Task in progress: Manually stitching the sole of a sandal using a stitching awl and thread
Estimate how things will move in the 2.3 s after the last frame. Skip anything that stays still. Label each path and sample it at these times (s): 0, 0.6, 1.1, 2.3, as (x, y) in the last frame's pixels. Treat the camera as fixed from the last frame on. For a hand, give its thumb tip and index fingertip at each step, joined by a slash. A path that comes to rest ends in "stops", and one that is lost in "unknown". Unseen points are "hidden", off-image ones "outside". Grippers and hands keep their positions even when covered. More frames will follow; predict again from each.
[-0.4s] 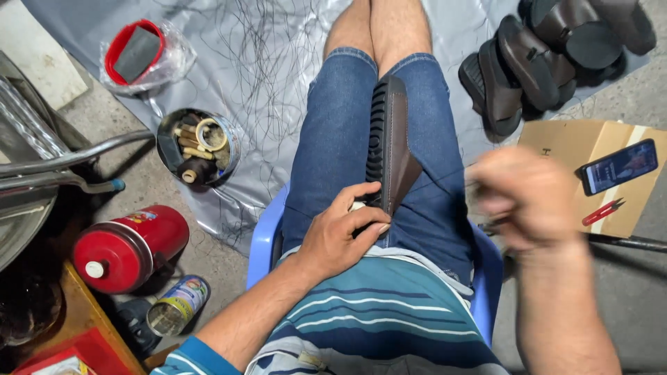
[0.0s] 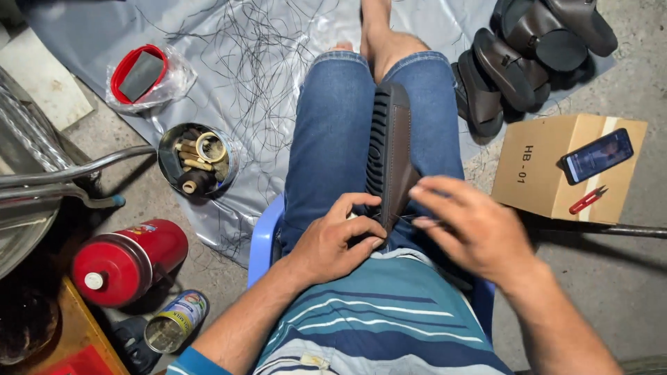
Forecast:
brown sandal with black ridged sole: (390, 156) (371, 160) (372, 167) (378, 162)
left hand: (377, 242)/(383, 234) (320, 277)/(330, 281) (350, 232)/(363, 212) (371, 231)/(370, 193)
right hand: (427, 221)/(422, 193) (386, 199)/(380, 196) (387, 214)/(383, 209) (424, 219)/(388, 203)

